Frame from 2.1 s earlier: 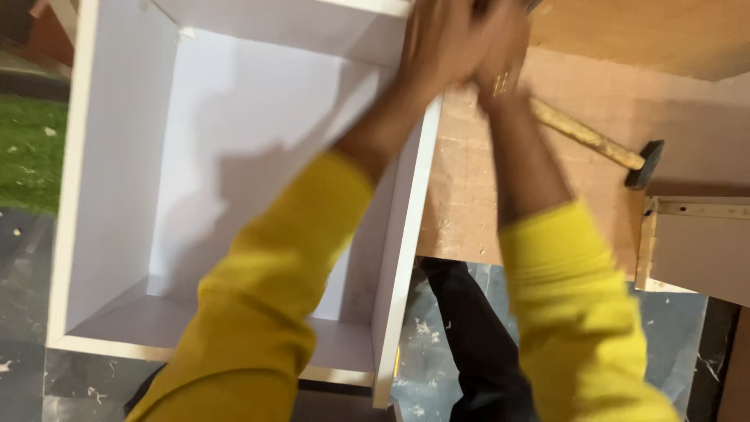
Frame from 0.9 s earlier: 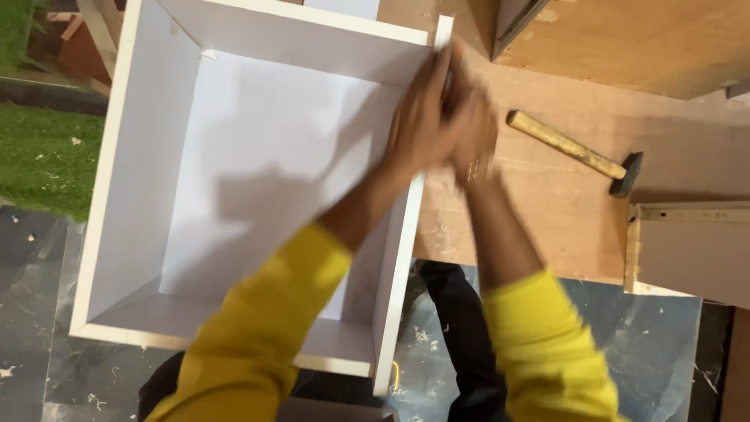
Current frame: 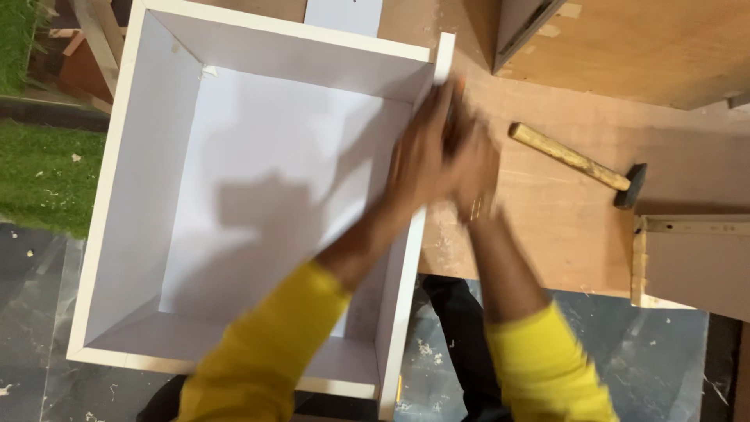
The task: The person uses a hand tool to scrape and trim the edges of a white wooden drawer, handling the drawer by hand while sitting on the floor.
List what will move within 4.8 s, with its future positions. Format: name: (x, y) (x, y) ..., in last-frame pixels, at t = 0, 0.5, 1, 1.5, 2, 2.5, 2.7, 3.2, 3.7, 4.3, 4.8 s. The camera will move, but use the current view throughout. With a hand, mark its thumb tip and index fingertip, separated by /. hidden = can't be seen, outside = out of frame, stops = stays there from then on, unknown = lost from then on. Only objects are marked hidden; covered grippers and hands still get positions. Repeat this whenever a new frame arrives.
small hand plane with orange knob and red handle: (451, 135) (460, 57) (434, 237) (458, 90) (462, 51) (438, 215) (459, 81) (436, 202) (460, 85) (465, 11) (449, 138)
left hand: (475, 131)/(448, 79) (482, 56)/(461, 32) (458, 246)/(428, 186) (483, 83)/(458, 36) (487, 51)/(459, 11) (465, 219)/(433, 161) (485, 73)/(458, 30) (461, 208)/(430, 150) (485, 83)/(462, 39) outside (476, 132)/(442, 77)
right hand: (440, 132)/(454, 104) (444, 60)/(457, 39) (434, 216)/(446, 178) (443, 89)/(461, 55) (449, 50)/(463, 22) (426, 209)/(446, 166) (445, 79)/(461, 44) (434, 186)/(451, 142) (446, 93)/(464, 60) (446, 7)/outside (440, 122)/(447, 117)

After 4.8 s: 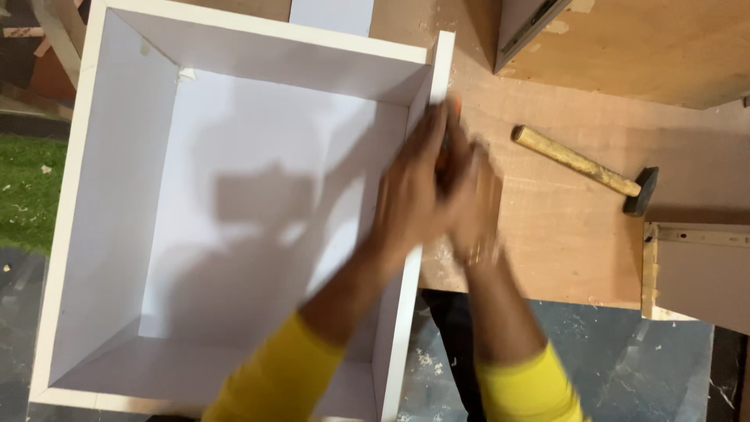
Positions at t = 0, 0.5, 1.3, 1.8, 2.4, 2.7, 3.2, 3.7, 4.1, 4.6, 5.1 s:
small hand plane with orange knob and red handle: (446, 158) (446, 193) (458, 48) (467, 55) (453, 154) (471, 11) (471, 271) (516, 252) (517, 246) (515, 245) (507, 243)
left hand: (476, 154)/(438, 96) (471, 200)/(439, 141) (490, 37)/outside (497, 50)/(471, 12) (485, 150)/(450, 97) outside (457, 47)/(444, 28) (426, 210)/(400, 163) (422, 218)/(403, 199) (425, 229)/(398, 198) (430, 193)/(401, 174)
right hand: (436, 141)/(444, 134) (431, 183)/(444, 144) (437, 47)/(454, 16) (450, 54)/(467, 32) (440, 158)/(457, 123) (455, 3)/(469, 1) (487, 262)/(483, 225) (540, 247)/(530, 208) (541, 244)/(530, 206) (541, 240)/(529, 203) (529, 240)/(522, 201)

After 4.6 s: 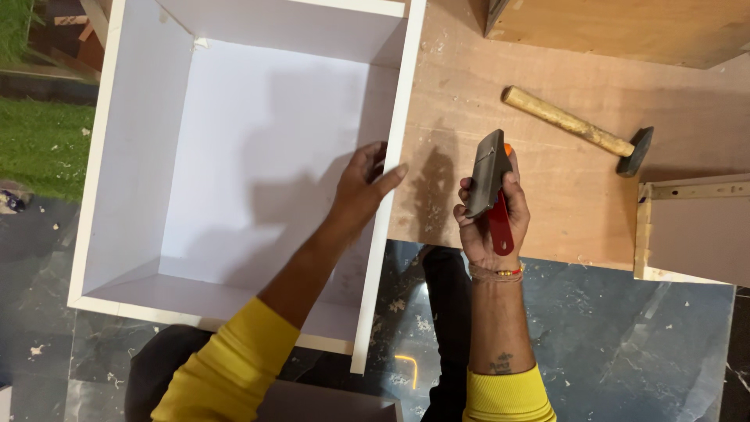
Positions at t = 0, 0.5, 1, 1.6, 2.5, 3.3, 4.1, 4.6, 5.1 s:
small hand plane with orange knob and red handle: (490, 184) (483, 182) (478, 183) (363, 369) (416, 146) (425, 72) (432, 19) (490, 306) (459, 390)
left hand: (404, 168)/(384, 146) (410, 135)/(389, 125) (407, 176)/(383, 149) (366, 353)/(375, 315) (414, 109)/(425, 92) (422, 30)/(437, 13) unknown
right hand: (512, 176)/(505, 145) (500, 175)/(499, 144) (494, 174)/(495, 145) (352, 379)/(376, 325) (400, 152)/(427, 94) (399, 72)/(430, 11) (422, 15)/outside (492, 298)/(511, 263) (473, 400)/(488, 340)

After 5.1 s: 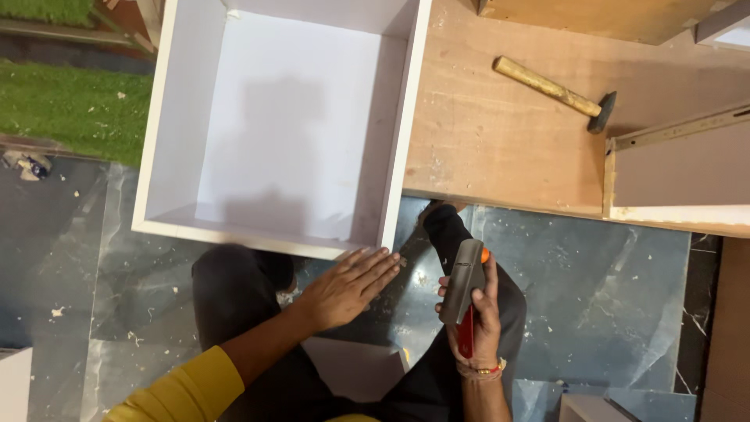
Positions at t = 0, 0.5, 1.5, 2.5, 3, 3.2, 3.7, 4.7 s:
small hand plane with orange knob and red handle: (466, 291) (417, 270) (399, 269) outside (405, 249) (420, 174) outside (431, 72)
left hand: (374, 294)/(399, 265) (364, 216)/(368, 201) (369, 217)/(365, 216) (370, 223)/(382, 186) (374, 221)/(384, 187) (375, 220)/(385, 186) (373, 220)/(384, 184) (380, 212)/(383, 184)
right hand: (479, 291)/(488, 254) (404, 271)/(429, 237) (390, 271)/(414, 235) outside (395, 250)/(421, 214) (411, 182)/(435, 146) outside (424, 78)/(448, 41)

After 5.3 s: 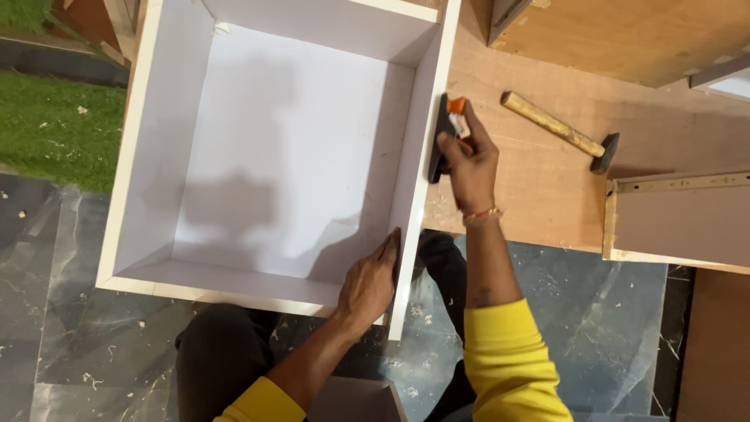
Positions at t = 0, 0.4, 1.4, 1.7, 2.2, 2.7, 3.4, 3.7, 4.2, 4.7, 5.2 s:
small hand plane with orange knob and red handle: (450, 136) (418, 315) (432, 242) (425, 277) (445, 232) (502, 242) (499, 229) (494, 231) (492, 229) (495, 231) (506, 237)
left hand: (384, 261)/(391, 231) (382, 261)/(391, 228) (388, 259)/(392, 227) (387, 258)/(392, 227) (382, 256)/(400, 219) (368, 314)/(402, 311) (387, 159)/(426, 157) (393, 159)/(434, 157) (414, 36)/(456, 26) (370, 211)/(412, 214) (371, 203)/(411, 199)
right hand: (440, 145)/(464, 112) (409, 316)/(435, 278) (422, 244)/(449, 211) (413, 284)/(441, 248) (436, 236)/(465, 202) (508, 237)/(523, 217) (508, 224)/(518, 206) (504, 224)/(513, 207) (505, 222)/(512, 205) (507, 224)/(514, 207) (520, 231)/(527, 213)

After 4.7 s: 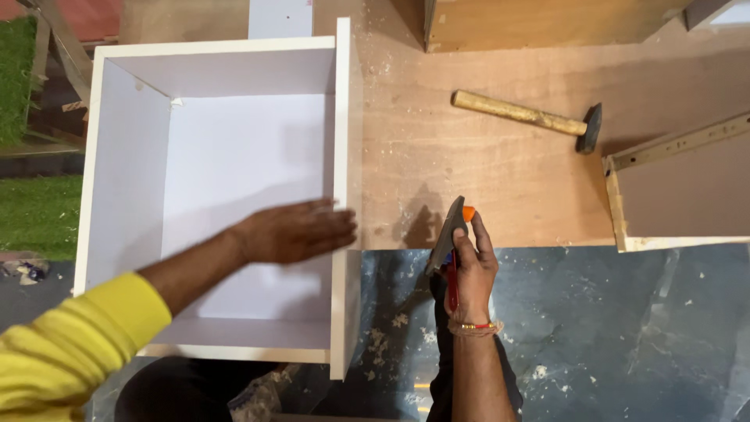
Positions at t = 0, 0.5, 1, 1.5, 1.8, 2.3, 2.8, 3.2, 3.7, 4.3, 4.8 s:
small hand plane with orange knob and red handle: (452, 240) (465, 245) (465, 244) (472, 244) (507, 203) (488, 190) (496, 204) stops
white wooden drawer: (220, 197) (220, 197) (220, 197) (220, 197) (220, 197) (211, 206) (217, 215) (220, 222) (230, 222) (238, 210) (218, 226)
left hand: (314, 242)/(358, 237) (309, 233)/(350, 222) (315, 83)/(346, 48) (285, 242)/(344, 213) (314, 329)/(354, 302) (354, 349)/(335, 277) (356, 377)/(350, 300) (331, 374)/(325, 340) (196, 359)/(146, 349) (229, 320)/(187, 319) (292, 368)/(292, 326)
right hand: (459, 232)/(471, 211) (474, 237)/(488, 215) (477, 236)/(488, 215) (481, 235)/(498, 217) (487, 212)/(524, 183) (482, 204)/(506, 174) (423, 235)/(453, 203) (346, 374)/(357, 327) (352, 354)/(348, 336) (388, 365)/(390, 344) (399, 362)/(402, 343)

